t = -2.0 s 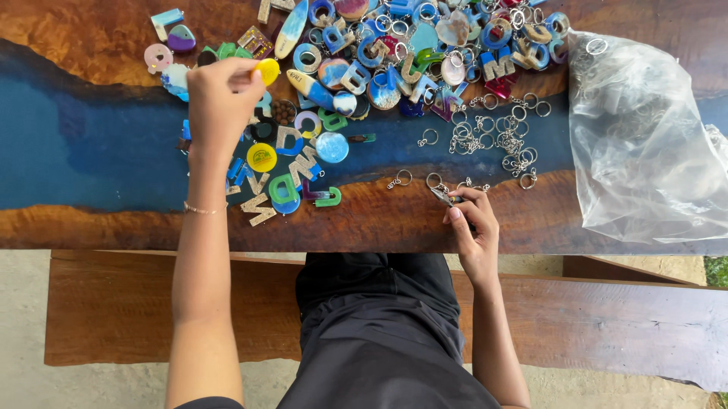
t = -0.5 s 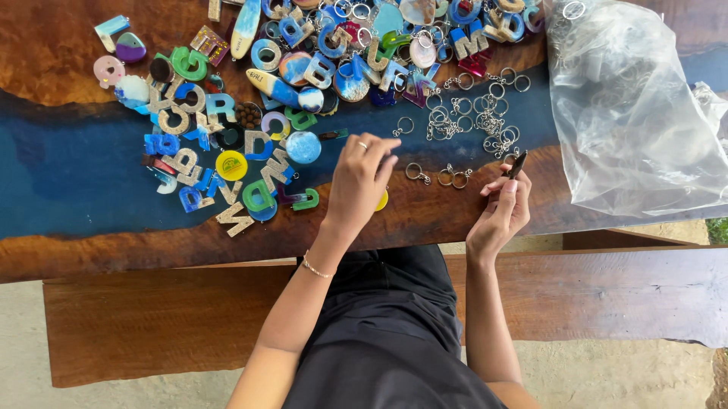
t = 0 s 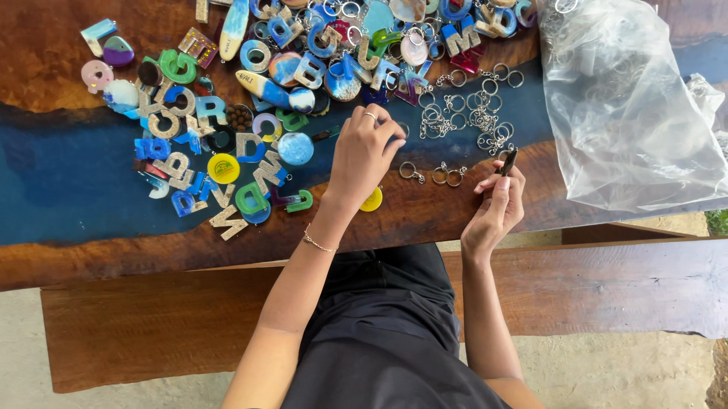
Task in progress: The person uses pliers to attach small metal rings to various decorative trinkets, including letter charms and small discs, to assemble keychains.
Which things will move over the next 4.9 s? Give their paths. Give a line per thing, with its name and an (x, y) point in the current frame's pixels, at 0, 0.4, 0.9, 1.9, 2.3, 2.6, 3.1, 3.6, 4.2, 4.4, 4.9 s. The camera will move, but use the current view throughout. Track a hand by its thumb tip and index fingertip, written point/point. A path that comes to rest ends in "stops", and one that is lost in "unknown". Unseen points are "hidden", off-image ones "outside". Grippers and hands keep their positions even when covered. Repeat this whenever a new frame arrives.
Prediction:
needle-nose pliers: (506, 166) (514, 167) (530, 182) (506, 142) (518, 149) (480, 173) (457, 176) (452, 169) (462, 166) (461, 172) (461, 184)
metal key ring with chain: hidden hidden hidden (486, 141) (501, 157) (424, 179) (411, 174) (409, 174) (418, 181) (422, 187) (418, 188)
tangled pair of key rings: (448, 175) (456, 175) (445, 156) (432, 166) (426, 168) (418, 160) (408, 161) hidden hidden hidden (410, 167)
left hand: (399, 137)/(401, 134) (452, 189)/(445, 174) (442, 156)/(442, 156) (431, 164)/(435, 147) (420, 156)/(422, 148) (403, 152)/(406, 145) (392, 155)/(393, 149) (399, 166)/(400, 162) (406, 174)/(412, 177) (413, 180)/(417, 182) (406, 186)/(412, 189)
right hand: (506, 179)/(483, 189) (513, 181)/(487, 189) (533, 192)/(505, 197) (486, 144)/(492, 154) (483, 151)/(498, 174) (434, 177)/(472, 210) (417, 179)/(447, 213) (417, 177)/(451, 213) (426, 178)/(457, 210) (426, 178)/(452, 213) (429, 172)/(450, 213)

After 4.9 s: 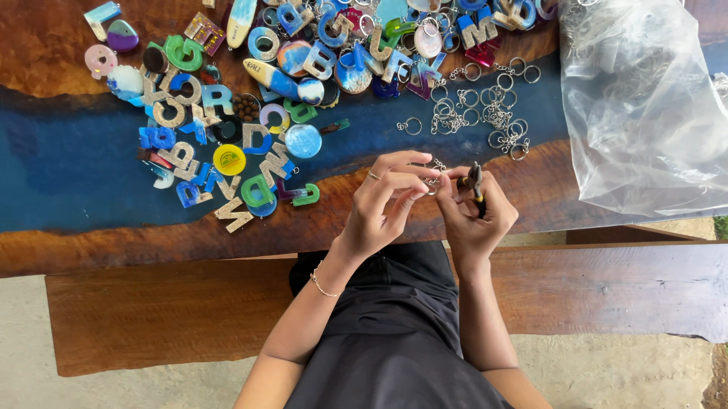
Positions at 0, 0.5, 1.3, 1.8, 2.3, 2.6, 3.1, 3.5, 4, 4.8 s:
needle-nose pliers: (475, 185) (480, 193) (458, 204) (456, 211) (445, 216) (440, 217) (442, 213) (453, 204) (434, 198) (432, 200)
yellow disc charm: hidden hidden (377, 194) (397, 199) (395, 203) (391, 206) (412, 197) (407, 195) stops
metal key ring with chain: (431, 187) (423, 181) (429, 185) (421, 198) (417, 205) (413, 203) (416, 193) (410, 197) (406, 192) (389, 175)
left hand: (420, 186)/(426, 189) (404, 176)/(409, 176) (390, 210)/(379, 181) (402, 208)/(413, 191) (403, 212)/(413, 200) (399, 216)/(408, 204) (414, 207)/(414, 199) (407, 201)/(404, 200) (403, 196)/(403, 194) (402, 198)/(403, 197)
right hand: (442, 171)/(464, 215) (439, 176)/(454, 201) (429, 188)/(465, 224) (423, 197)/(461, 231) (423, 199)/(456, 235) (418, 202)/(451, 237) (419, 194)/(448, 233) (443, 204)/(449, 229) (428, 206)/(444, 220) (436, 204)/(455, 226)

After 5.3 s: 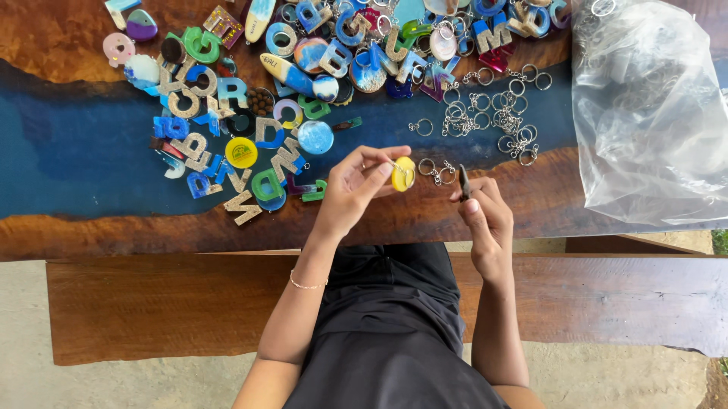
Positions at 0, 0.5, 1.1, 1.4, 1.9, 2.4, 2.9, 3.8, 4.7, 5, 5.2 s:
needle-nose pliers: (464, 185) (471, 181) (464, 180) (468, 182) (468, 188) (453, 171) (449, 175) (450, 176) (503, 162) (528, 129) (516, 118)
yellow disc charm: (403, 174) (392, 99) (412, 125) (379, 69) (327, 33) stops
light blue disc charm: (315, 137) (315, 137) (315, 137) (315, 137) (315, 137) (315, 137) (315, 137) (317, 139) (382, 189) stops
metal key ring with chain: (392, 164) (372, 100) (432, 124) (386, 101) hidden hidden hidden hidden hidden hidden hidden
left hand: (391, 166)/(394, 163) (360, 48)/(363, 48) (413, 141)/(413, 103) (380, 81)/(376, 69) (314, 29)/(304, 11) (152, 144)/(186, 143) (227, 170)/(209, 153) (314, 148)/(315, 137) (386, 187)/(391, 178) stops
right hand: (471, 202)/(467, 230) (477, 197)/(466, 225) (471, 195)/(449, 208) (474, 198)/(463, 224) (474, 203)/(461, 228) (459, 184)/(451, 214) (455, 189)/(449, 218) (455, 188)/(448, 217) (496, 171)/(502, 190) (499, 137)/(503, 130) (496, 126)/(499, 118)

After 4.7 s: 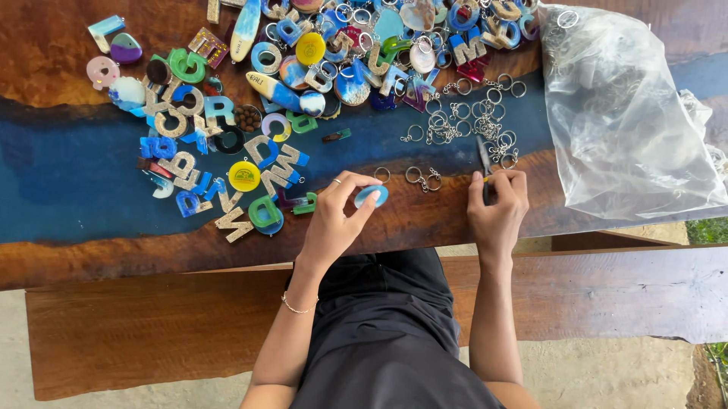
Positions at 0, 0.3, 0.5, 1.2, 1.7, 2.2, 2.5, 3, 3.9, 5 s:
needle-nose pliers: (486, 165) (506, 132) (494, 122) (474, 160) (467, 174) (469, 182) (459, 166) (433, 199) (430, 207) (426, 213)
light blue disc charm: (371, 197) (373, 197) (370, 197) (393, 187) (385, 186) (389, 189) (378, 197) (371, 204) (371, 206) (365, 206)
metal key ring with chain: hidden hidden hidden (431, 175) (422, 180) (426, 181) (415, 184) (409, 195) (406, 205) (400, 208)
left hand: (375, 194)/(379, 185) (377, 191)/(382, 183) (375, 191)/(378, 183) (422, 177)/(422, 176) (414, 175)/(414, 177) (418, 184)/(416, 186) (410, 187)/(408, 188) (403, 195)/(404, 197) (404, 206)/(404, 207) (399, 206)/(398, 209)
right hand: (479, 174)/(487, 191) (480, 141)/(483, 135) (476, 131)/(479, 123) (439, 173)/(471, 202) (430, 178)/(463, 214) (441, 172)/(463, 208) (462, 169)/(456, 187) (442, 210)/(435, 215) (427, 217)/(424, 215) (429, 225)/(424, 225)

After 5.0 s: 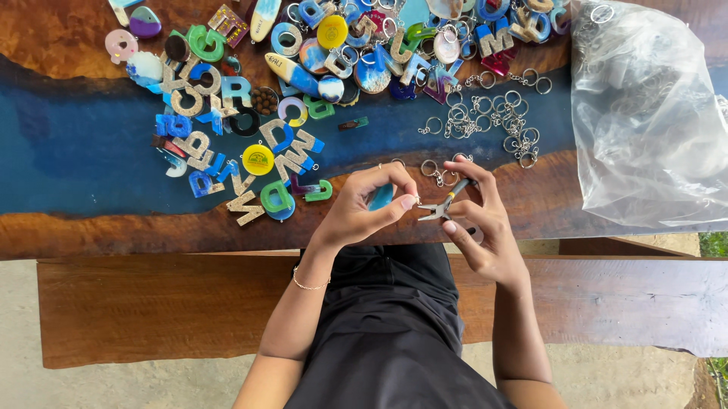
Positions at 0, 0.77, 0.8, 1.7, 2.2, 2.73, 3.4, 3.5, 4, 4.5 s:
needle-nose pliers: (442, 209) (444, 210) (444, 210) (443, 211) (442, 213) (451, 202) (502, 198) (503, 199) (510, 198) (494, 221)
light blue disc charm: (380, 198) (385, 204) (385, 204) (386, 205) (383, 205) (377, 199) (398, 213) (396, 213) (397, 218) (416, 224)
metal key ring with chain: (417, 202) (421, 212) (421, 212) (420, 212) (420, 213) (416, 188) (438, 204) (439, 203) (442, 207) (440, 214)
left hand: (417, 199)/(416, 203) (423, 212)/(420, 215) (422, 212)/(420, 216) (421, 212)/(419, 215) (420, 212)/(418, 215) (412, 188)/(411, 190) (433, 204)/(433, 204) (433, 205)/(434, 205) (438, 208)/(439, 206) (416, 217)/(416, 189)
right hand: (445, 221)/(439, 220) (447, 218)/(448, 221) (447, 218)/(448, 222) (448, 220)/(452, 225) (443, 221)/(447, 227) (450, 215)/(439, 231) (435, 208)/(481, 235) (438, 207)/(482, 236) (439, 209)/(483, 237) (429, 209)/(468, 243)

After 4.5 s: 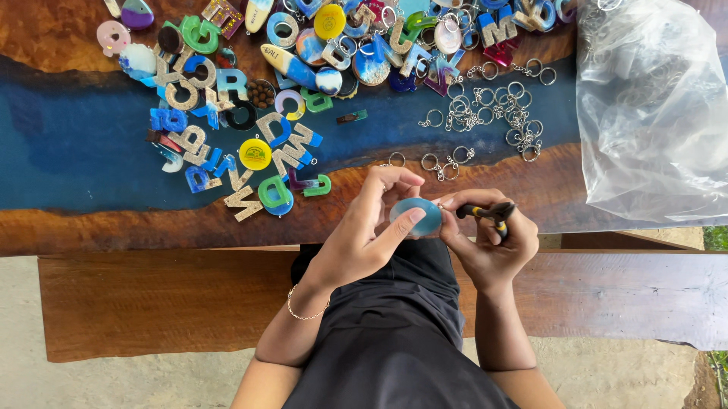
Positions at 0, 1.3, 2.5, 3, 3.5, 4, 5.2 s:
needle-nose pliers: (496, 215) (468, 237) (477, 208) (483, 215) (479, 226) (480, 223) (572, 153)
light blue disc charm: (415, 217) (413, 211) (416, 210) (418, 214) (419, 216) (426, 217) (353, 160)
metal key ring with chain: (440, 207) (438, 218) (442, 214) (443, 222) (443, 224) (449, 252) hidden
left hand: (415, 210)/(416, 181) (426, 212)/(428, 189) (427, 212)/(429, 191) (429, 211)/(436, 188) (429, 213)/(437, 192) (430, 202)/(434, 179) (367, 150)/(365, 140)
right hand: (429, 202)/(469, 237) (441, 216)/(475, 249) (439, 212)/(483, 236) (445, 216)/(493, 242) (444, 217)/(486, 246) (439, 195)/(477, 230) (560, 151)/(568, 171)

